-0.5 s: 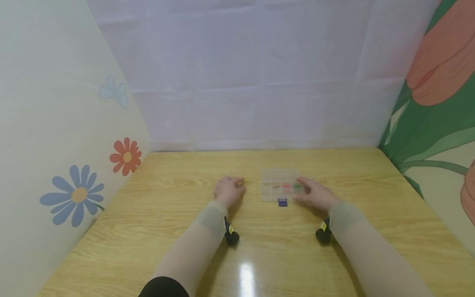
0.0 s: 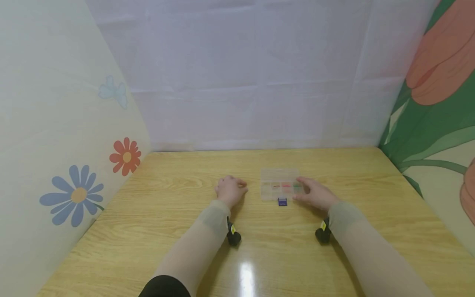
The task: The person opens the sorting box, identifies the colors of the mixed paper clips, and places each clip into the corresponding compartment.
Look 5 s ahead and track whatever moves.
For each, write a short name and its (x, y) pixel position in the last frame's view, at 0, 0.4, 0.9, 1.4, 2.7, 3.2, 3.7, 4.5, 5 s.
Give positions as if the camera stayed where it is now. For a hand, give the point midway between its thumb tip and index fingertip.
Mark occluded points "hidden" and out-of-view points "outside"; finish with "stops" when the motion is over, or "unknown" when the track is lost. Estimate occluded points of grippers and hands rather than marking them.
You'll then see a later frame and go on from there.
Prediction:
yellow paper clip: (247, 184) (247, 185) (248, 187) (248, 188) (258, 180) (265, 180) (265, 183) stops
left hand: (239, 186) (239, 186) (240, 188) (240, 188) (250, 180) (256, 179) (256, 181) (246, 180) (233, 177)

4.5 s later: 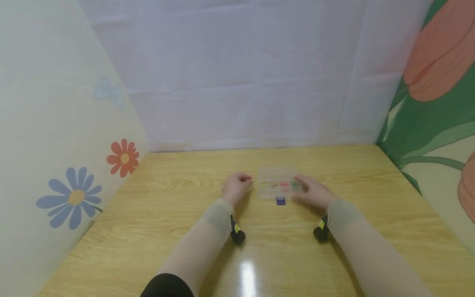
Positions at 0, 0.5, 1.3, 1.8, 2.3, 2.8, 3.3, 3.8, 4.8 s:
brown paper clip: (232, 180) (232, 180) (232, 180) (234, 180) (234, 180) (240, 177) (258, 176) (271, 180) hidden
left hand: (244, 179) (232, 177) (220, 179) (226, 180) (226, 182) (232, 178) (249, 177) (262, 180) (263, 179)

